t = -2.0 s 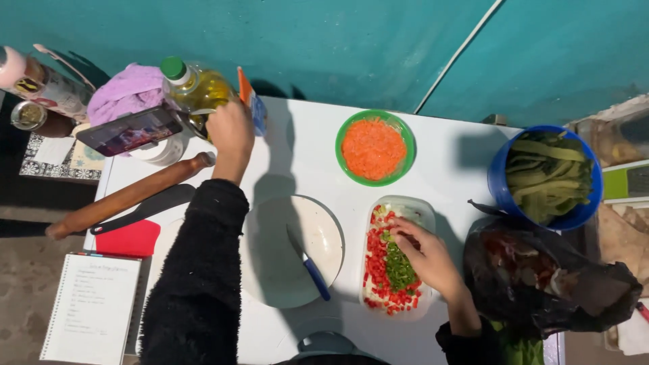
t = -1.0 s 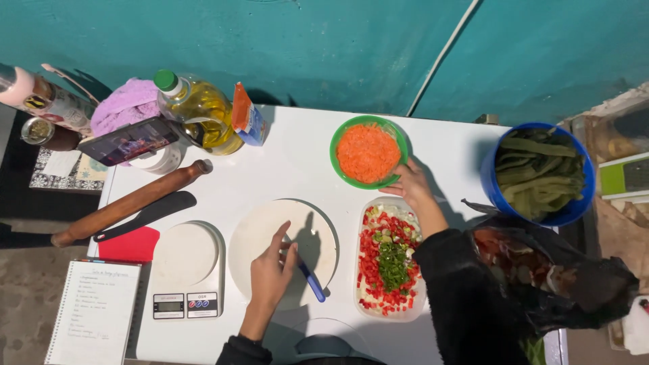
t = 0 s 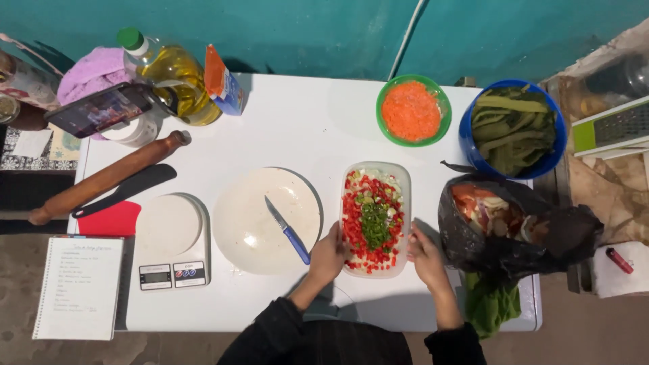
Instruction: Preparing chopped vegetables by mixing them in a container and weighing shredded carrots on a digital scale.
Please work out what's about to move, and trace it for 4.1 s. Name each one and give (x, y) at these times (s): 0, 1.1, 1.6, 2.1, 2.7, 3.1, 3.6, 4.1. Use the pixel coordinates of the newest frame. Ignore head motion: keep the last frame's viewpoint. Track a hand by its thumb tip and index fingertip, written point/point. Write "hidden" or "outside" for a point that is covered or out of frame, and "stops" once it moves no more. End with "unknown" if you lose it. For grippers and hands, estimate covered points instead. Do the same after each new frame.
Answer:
clear container of chopped vegetables: (374, 219) (409, 218) (417, 217) stops
left hand: (345, 242)/(337, 222) (377, 246)/(373, 222) (310, 298)/(337, 287) (280, 324)/(283, 283) (299, 305)/(287, 272) (312, 318)/(324, 303) outside outside
right hand: (414, 238)/(416, 222) (432, 282)/(440, 265) (403, 305)/(395, 293) (344, 326)/(344, 315) (341, 330)/(340, 313) outside/(365, 350) outside outside

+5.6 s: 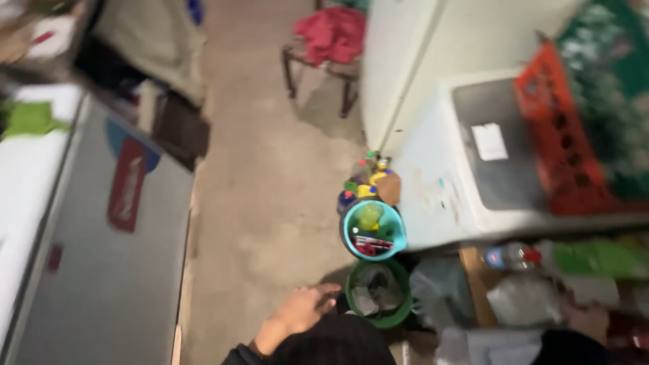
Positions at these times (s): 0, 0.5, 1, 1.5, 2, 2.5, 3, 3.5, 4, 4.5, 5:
white paper roll: hidden hidden (303, 263) outside outside outside outside outside outside stops
left hand: (334, 303)/(340, 288) (296, 332)/(300, 311) outside/(182, 346) outside outside outside outside outside outside outside outside

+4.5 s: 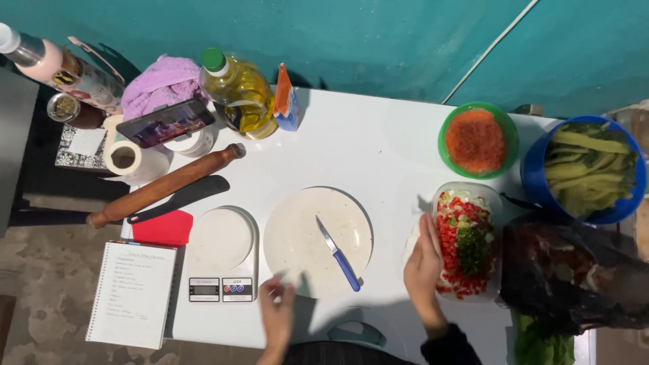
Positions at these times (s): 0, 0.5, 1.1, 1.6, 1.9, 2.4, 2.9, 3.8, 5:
white plate: (317, 241) (316, 245) (257, 268) (234, 261) (226, 265) (231, 262) (226, 262) (217, 263) (271, 224)
blue-handled knife: (338, 253) (338, 253) (285, 273) (264, 266) (255, 266) (261, 264) (256, 264) (249, 265) (296, 235)
piece of white tissue paper: (414, 243) (414, 164) (408, 122) hidden hidden hidden hidden hidden (355, 267)
left hand: (296, 284)/(287, 279) (282, 273)/(274, 269) (217, 310)/(207, 305) (198, 311)/(188, 305) (194, 317)/(184, 311) (199, 312)/(187, 304) (190, 313)/(178, 303) (180, 315)/(166, 305) (230, 259)/(216, 252)
right hand: (410, 241)/(412, 222) (385, 168)/(397, 146) (381, 125)/(399, 104) (354, 204)/(358, 180) (300, 161)/(313, 131) (322, 166)/(312, 142) (278, 188)/(283, 162) (298, 258)/(296, 228) (318, 283)/(352, 255)

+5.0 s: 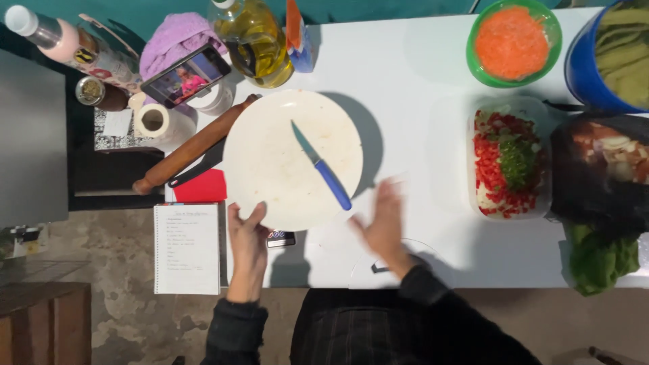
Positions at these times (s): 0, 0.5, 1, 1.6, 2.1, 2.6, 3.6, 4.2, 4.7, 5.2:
clear container of chopped vegetables: (508, 159) (508, 159) (508, 159) (508, 159) (508, 159) (508, 159) (508, 159) (508, 159) (497, 165) (416, 203)
white plate: (293, 159) (342, 158) (347, 145) stops
blue-handled knife: (320, 165) (363, 163) (359, 140) stops
piece of white tissue paper: (385, 198) (391, 208) (363, 215) (321, 286) (357, 235) (356, 245) (327, 282) (475, 263) (517, 244) (498, 123)
left hand: (261, 205)/(246, 200) (312, 195)/(299, 193) (317, 180)/(312, 180) (310, 199)/(313, 195) (326, 239)/(348, 233) (356, 293)/(355, 255) (281, 299)/(288, 287) (448, 206)/(444, 198) (471, 198)/(462, 202) (398, 253)/(393, 252)
right hand: (351, 219)/(380, 186) (372, 255)/(378, 217) (337, 256)/(361, 215) (334, 300)/(318, 295) (369, 246)/(359, 222) (361, 259)/(358, 245) (333, 283)/(325, 274) (485, 275)/(474, 259) (526, 265)/(520, 245) (507, 136)/(498, 121)

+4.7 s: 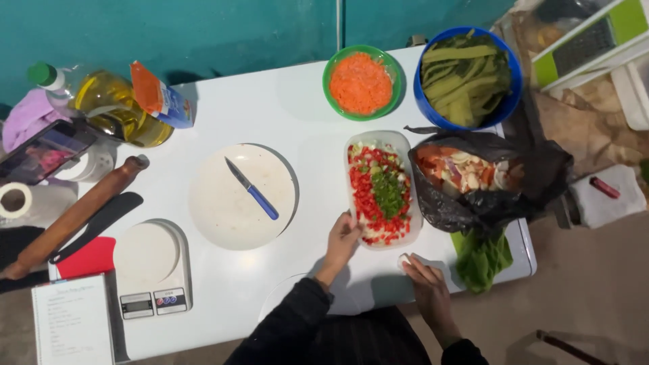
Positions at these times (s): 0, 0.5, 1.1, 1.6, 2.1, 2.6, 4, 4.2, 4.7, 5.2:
clear container of chopped vegetables: (382, 190) (311, 238) (266, 259) (274, 257) (281, 272) (286, 278) (367, 214) (367, 208) (381, 207) (380, 214)
piece of white tissue paper: (405, 262) (361, 154) (328, 177) (371, 158) (359, 198) (376, 243) (382, 288) (405, 287) (371, 312) (444, 307)
left hand: (359, 226)/(352, 231) (295, 295)/(288, 295) (255, 321)/(246, 322) (256, 316)/(247, 317) (262, 333)/(252, 333) (268, 338)/(257, 339) (342, 254)/(332, 255) (342, 250)/(333, 250) (358, 247)/(350, 250) (331, 254)/(329, 252)
right hand: (416, 280)/(406, 263) (371, 166)/(360, 154) (336, 184)/(327, 183) (383, 168)/(370, 159) (370, 204)/(357, 201) (375, 244)/(375, 245) (387, 292)/(380, 280) (410, 304)/(394, 293) (378, 327)/(366, 315) (452, 311)/(438, 303)

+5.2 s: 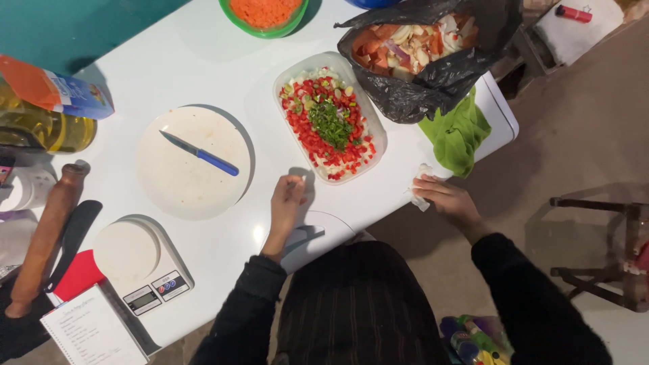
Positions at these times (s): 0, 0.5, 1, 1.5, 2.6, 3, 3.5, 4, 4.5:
white plate: (194, 162) (194, 162) (194, 162) (194, 162) (194, 162) (194, 162) (194, 162) (194, 162) (205, 171)
blue-handled knife: (199, 153) (199, 153) (199, 153) (199, 153) (199, 153) (199, 153) (199, 153) (199, 153) (211, 160)
white digital kitchen scale: (140, 266) (140, 266) (140, 266) (140, 266) (140, 266) (140, 266) (140, 266) (140, 266) (153, 280)
black plastic bag of peels: (424, 54) (424, 54) (424, 54) (424, 54) (478, 22) (454, 33) (436, 63) stops
piece of white tissue paper: (422, 190) (444, 234) (439, 192) (568, 39) outside outside hidden hidden hidden
left hand: (303, 184)/(301, 182) (309, 223)/(311, 220) (423, 192)/(422, 174) (433, 189)/(436, 176) (437, 84)/(423, 24) (431, 105)/(401, 42) (411, 177)/(393, 142) (241, 258)/(207, 258) (161, 300)/(96, 304)
right hand: (434, 193)/(418, 190) (453, 232)/(446, 226) (448, 191)/(435, 183) (548, 47)/(533, 39) outside outside outside (309, 185)/(304, 193) (247, 179)/(250, 182)

